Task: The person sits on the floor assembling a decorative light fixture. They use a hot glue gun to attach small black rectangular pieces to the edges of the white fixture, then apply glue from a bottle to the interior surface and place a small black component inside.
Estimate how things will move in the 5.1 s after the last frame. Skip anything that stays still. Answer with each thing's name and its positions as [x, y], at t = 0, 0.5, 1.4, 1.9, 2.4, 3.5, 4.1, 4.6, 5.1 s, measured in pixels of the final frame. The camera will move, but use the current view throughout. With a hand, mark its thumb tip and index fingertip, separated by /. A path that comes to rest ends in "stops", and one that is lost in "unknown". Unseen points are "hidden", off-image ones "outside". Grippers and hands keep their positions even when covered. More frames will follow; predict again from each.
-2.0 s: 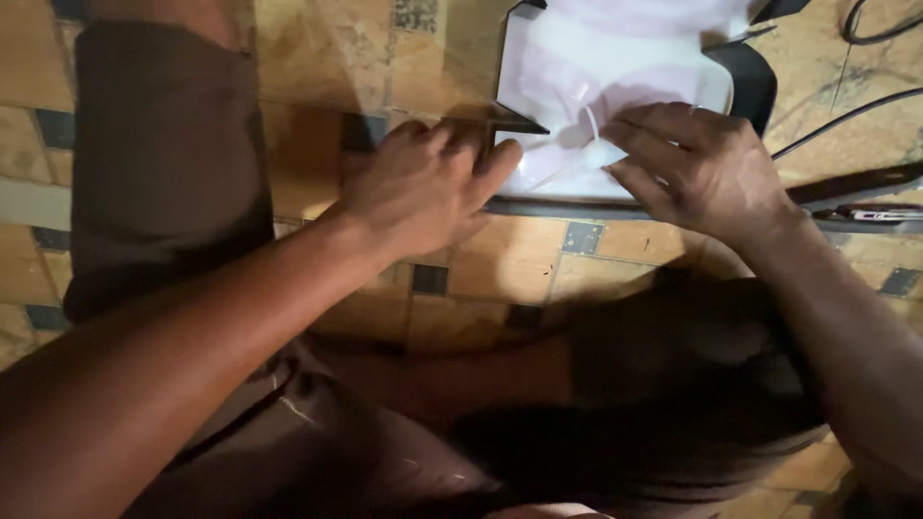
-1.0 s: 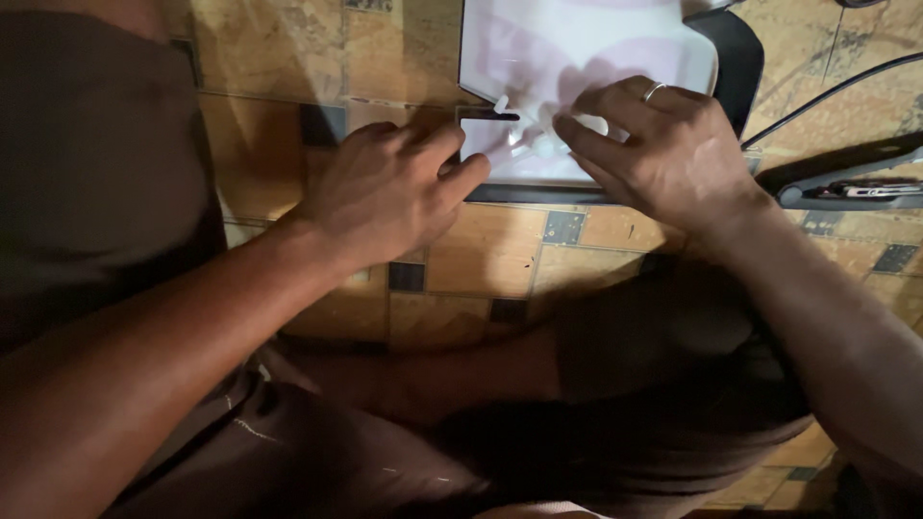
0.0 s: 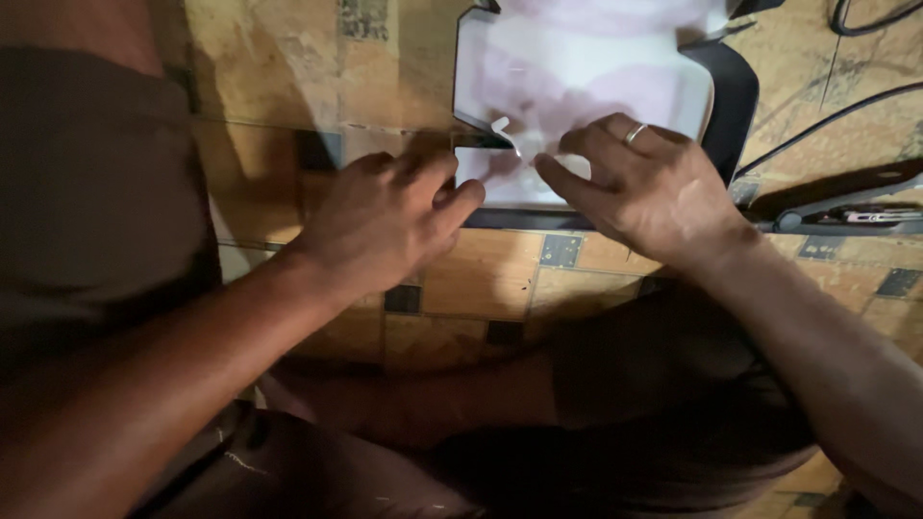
small white glue bottle: [557, 167] [548, 189] [544, 190] [544, 190] [545, 187] [547, 187] [552, 179] [567, 170] [585, 172]
left hand: [453, 217]/[472, 181] [433, 182]/[471, 162] [441, 222]/[469, 169] [445, 233]/[475, 166] [438, 219]/[464, 176] [447, 230]/[470, 172] [449, 221]/[460, 175] [452, 228]/[458, 176] [441, 207]/[465, 172]
right hand: [583, 165]/[538, 159] [571, 197]/[535, 188] [553, 200]/[532, 193] [556, 200]/[531, 192] [565, 193]/[531, 190] [558, 195]/[531, 187] [569, 191]/[541, 173] [578, 166]/[551, 168] [594, 166]/[561, 169]

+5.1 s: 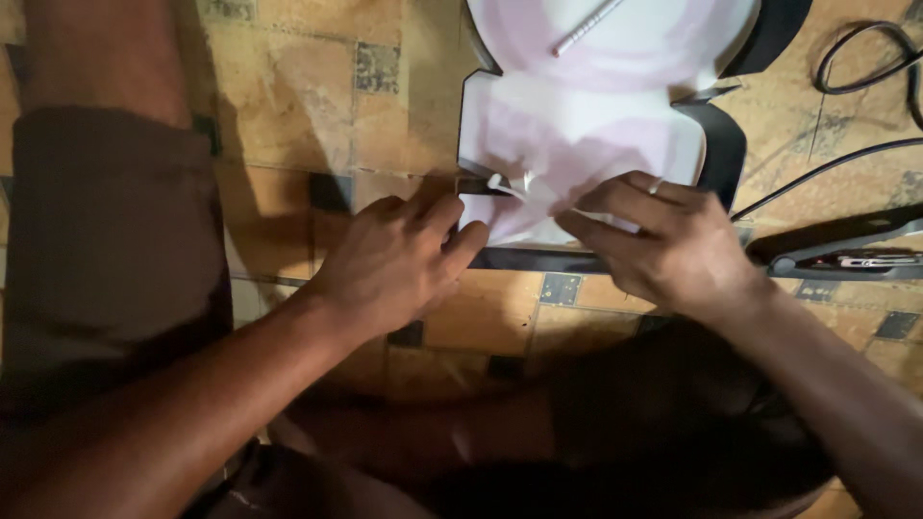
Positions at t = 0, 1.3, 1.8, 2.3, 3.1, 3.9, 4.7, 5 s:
small white glue bottle: [584, 218] [730, 224] [722, 185] outside [856, 317] [736, 99] [719, 104] [727, 107]
left hand: [444, 247]/[468, 215] [447, 280]/[453, 224] [449, 275]/[455, 222] [449, 268]/[460, 217] [456, 242]/[449, 207] [486, 250]/[455, 211] [480, 247]/[450, 220] [477, 249]/[454, 223]
right hand: [593, 212]/[560, 215] [761, 261]/[728, 235] [773, 222]/[701, 195] [910, 225]/outside [834, 327]/[856, 296] [726, 113]/[775, 83] [711, 123]/[744, 94] [720, 124]/[744, 100]

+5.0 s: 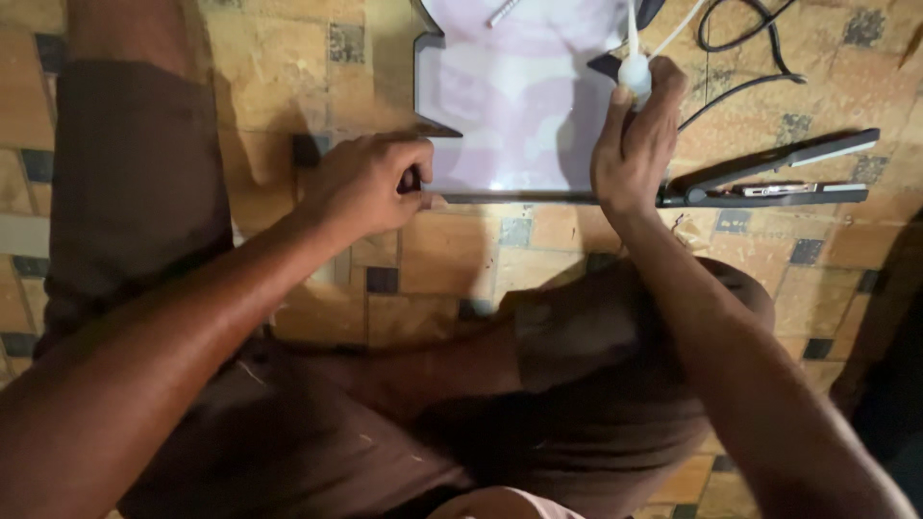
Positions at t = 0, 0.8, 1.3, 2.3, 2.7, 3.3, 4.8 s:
small white glue bottle: [635, 74] [628, 87] [625, 92] [626, 65] [537, 163] [526, 153] [493, 149]
left hand: [440, 206]/[418, 183] [440, 215]/[417, 181] [437, 214]/[414, 180] [445, 183]/[409, 139] [442, 162]/[426, 152] [452, 181]/[437, 165] [450, 177]/[442, 161]
right hand: [630, 87]/[648, 68] [617, 99]/[640, 74] [615, 106]/[637, 84] [616, 70]/[643, 39] [535, 177]/[538, 150] [546, 156]/[526, 139] [518, 130]/[498, 128]

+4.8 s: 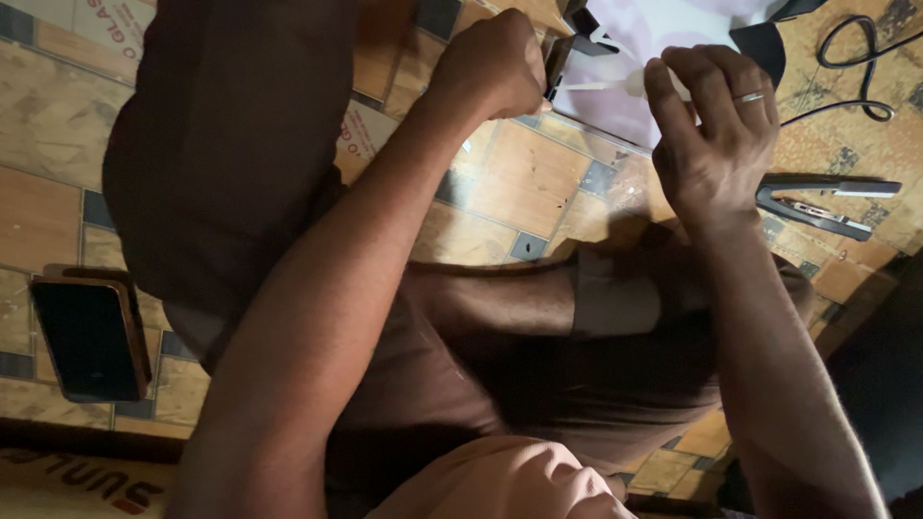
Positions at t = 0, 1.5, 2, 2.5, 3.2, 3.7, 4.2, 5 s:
small white glue bottle: [640, 84] [605, 73] [599, 68] [594, 67] [598, 56] [597, 50] [838, 65] outside
left hand: [537, 109]/[534, 89] [543, 42]/[538, 41] [549, 43]/[543, 43] [551, 54]/[544, 47] [562, 78]/[544, 24] [543, 52]/outside [543, 50]/outside [505, 50]/outside
right hand: [679, 70]/[656, 62] [609, 70]/[612, 59] [606, 63]/[606, 56] [600, 60]/[601, 50] [603, 58]/[607, 30] [597, 50]/[604, 36] [837, 72]/[861, 49] outside

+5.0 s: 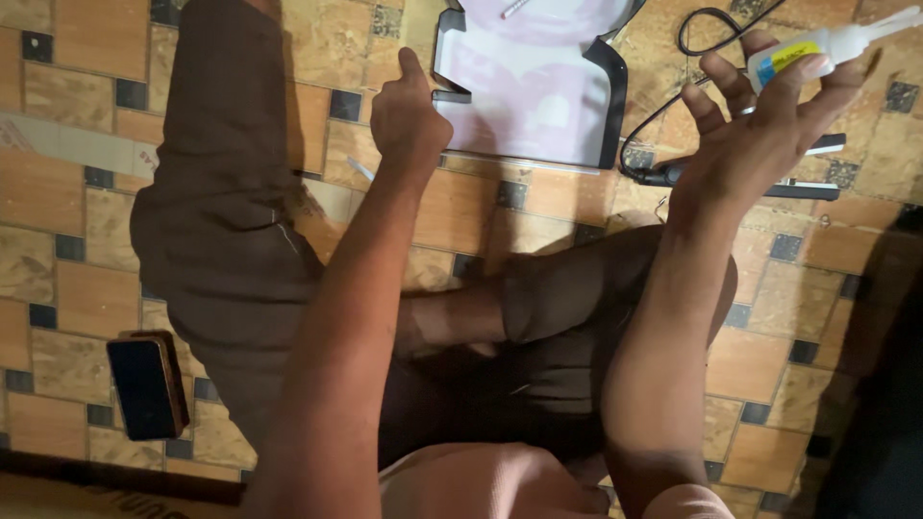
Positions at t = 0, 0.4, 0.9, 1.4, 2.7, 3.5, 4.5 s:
small white glue bottle: [796, 59] [796, 60] [775, 57] [639, 56] [667, 144] [686, 175] [699, 175]
white letter-shaped light fixture with black edges: [528, 75] [528, 75] [496, 96] [511, 56] stops
left hand: [428, 121]/[402, 56] [429, 123]/[409, 59] [393, 167]/[370, 94] [426, 155]/[365, 84] [442, 103]/[426, 63] [404, 324]/[407, 328] [393, 326]/[395, 324]
right hand: [813, 76]/[835, 47] [808, 70]/[836, 48] [787, 75]/[802, 56] [654, 71]/[675, 55] [678, 168]/[699, 158] [679, 171]/[696, 161] [678, 177]/[698, 158]

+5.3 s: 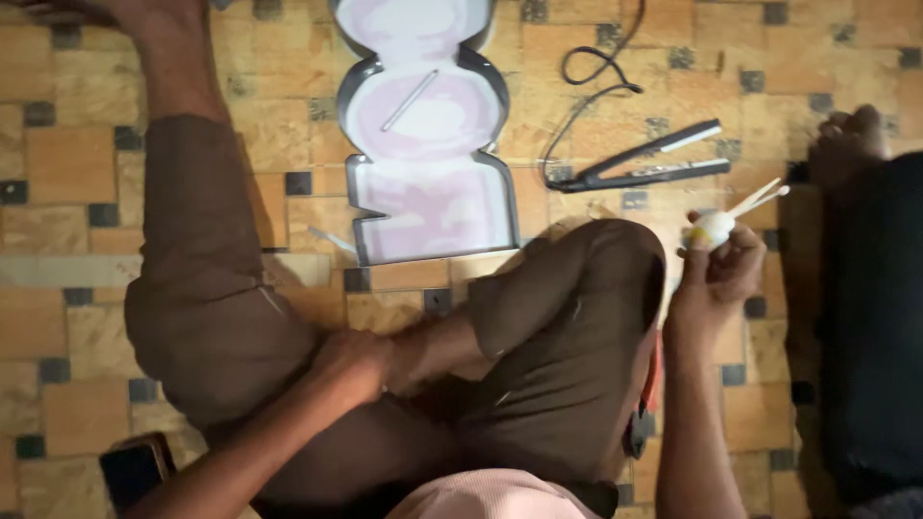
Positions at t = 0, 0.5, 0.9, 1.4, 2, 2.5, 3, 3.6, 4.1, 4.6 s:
small white glue bottle: [710, 229] [702, 288] [701, 293] [697, 281] stops
long paper-backed black strip: [69, 270] [69, 270] [69, 270] [69, 270] [69, 270] [69, 270] [69, 270] [69, 270] [24, 228] [30, 204]
left hand: [375, 382]/[373, 369] [376, 369]/[373, 348] [378, 381]/[377, 371] [385, 357]/[387, 354] [407, 328]/[401, 318] [430, 338]/[419, 324] [424, 327]/[409, 313] [205, 277]/[181, 224] [170, 207]/[164, 172] outside/[2, 177]
right hand: [693, 237]/[712, 225] [696, 283]/[715, 279] [688, 291]/[721, 276] [757, 326]/[806, 326] outside [771, 262]/[780, 255] [674, 277]/[672, 278] [438, 299]/[438, 294] [447, 298]/[447, 294] [450, 299]/[448, 295]

